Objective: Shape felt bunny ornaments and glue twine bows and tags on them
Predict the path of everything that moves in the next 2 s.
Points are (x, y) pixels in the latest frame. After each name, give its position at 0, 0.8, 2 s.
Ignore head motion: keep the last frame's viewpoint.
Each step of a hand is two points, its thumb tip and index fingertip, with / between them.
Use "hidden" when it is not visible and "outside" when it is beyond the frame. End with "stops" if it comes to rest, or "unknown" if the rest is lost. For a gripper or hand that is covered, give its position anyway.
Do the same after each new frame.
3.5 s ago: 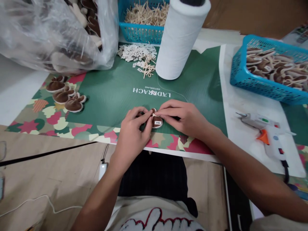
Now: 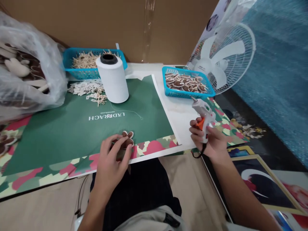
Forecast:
brown felt bunny ornament: (126, 141) (132, 141) (134, 141)
white hot glue gun: (205, 114) (157, 133) (155, 135)
left hand: (129, 147)/(130, 138) (132, 155)/(134, 148) (132, 153)/(135, 148)
right hand: (204, 124)/(194, 124) (152, 143)/(153, 142) (152, 146)/(162, 146)

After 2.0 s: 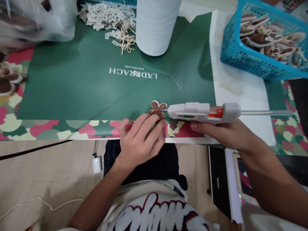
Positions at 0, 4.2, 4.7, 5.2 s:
white hot glue gun: (207, 113) (213, 131) (244, 121) hidden
left hand: (159, 128)/(166, 123) (159, 129)/(166, 126) (158, 129)/(164, 126) (155, 126)/(150, 99)
right hand: (189, 126)/(197, 129) (196, 139)/(190, 130) (228, 125)/(226, 125) unknown

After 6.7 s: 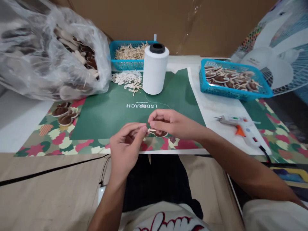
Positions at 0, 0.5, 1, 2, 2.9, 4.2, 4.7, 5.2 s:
brown felt bunny ornament: (161, 132) (161, 132) (161, 132) (164, 131) (165, 131) (165, 131) (153, 130) (127, 129)
small twine bow: (151, 131) (163, 124) (162, 124) (162, 125) (161, 126) (125, 125) stops
left hand: (147, 128)/(148, 126) (165, 124)/(162, 122) (160, 123)/(164, 121) (163, 127)/(166, 125) (163, 127)/(167, 126) (160, 132)/(162, 127) (151, 136)/(150, 115) (130, 135)/(121, 113)
right hand: (149, 128)/(151, 129) (163, 124)/(165, 124) (162, 123)/(161, 125) (163, 125)/(162, 122) (168, 125)/(163, 131) (177, 113)/(169, 115) (133, 80)/(129, 85) (132, 92)/(130, 90)

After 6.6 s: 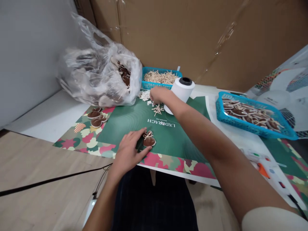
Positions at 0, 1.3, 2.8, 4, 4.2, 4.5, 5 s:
small white tag: hidden (148, 140) (159, 142) (158, 140) stops
left hand: (148, 145)/(147, 129) (150, 140)/(150, 143) (154, 146)/(162, 143) (153, 144)/(159, 141) stops
right hand: (157, 103)/(154, 100) (150, 143)/(148, 143) (166, 140)/(161, 140) (162, 148)/(156, 141) (162, 148)/(157, 141) (167, 144)/(160, 139) (162, 148)/(156, 140)

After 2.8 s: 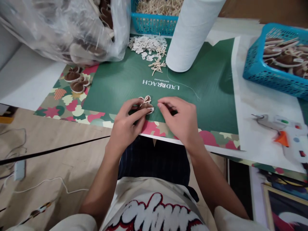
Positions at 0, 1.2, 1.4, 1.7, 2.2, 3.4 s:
left hand: (145, 114)/(154, 111) (144, 112)/(152, 108) (144, 112)/(151, 108) (145, 111)/(150, 107) (145, 111)/(151, 108) (136, 107)/(137, 101)
right hand: (160, 106)/(154, 106) (155, 116)/(149, 109) (155, 116)/(149, 109) (161, 112)/(153, 106) (156, 116)/(148, 107) (153, 106)/(146, 93)

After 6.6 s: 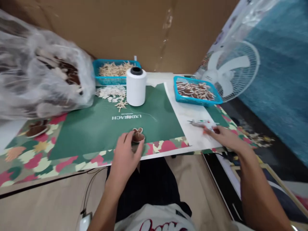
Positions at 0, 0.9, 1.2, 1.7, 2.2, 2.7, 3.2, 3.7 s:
brown felt bunny ornament: (138, 136) (145, 137) stops
white hot glue gun: (207, 126) (182, 131) (162, 128) (153, 132) (151, 134) (150, 134) (152, 134) (154, 134)
left hand: (141, 140)/(137, 132) (144, 148)/(147, 142) (149, 151)/(152, 142) stops
right hand: (202, 129)/(208, 130) (186, 136)/(182, 138) (169, 133)/(168, 134) (163, 137)/(168, 141) (162, 138)/(167, 142) (163, 137)/(170, 142) stops

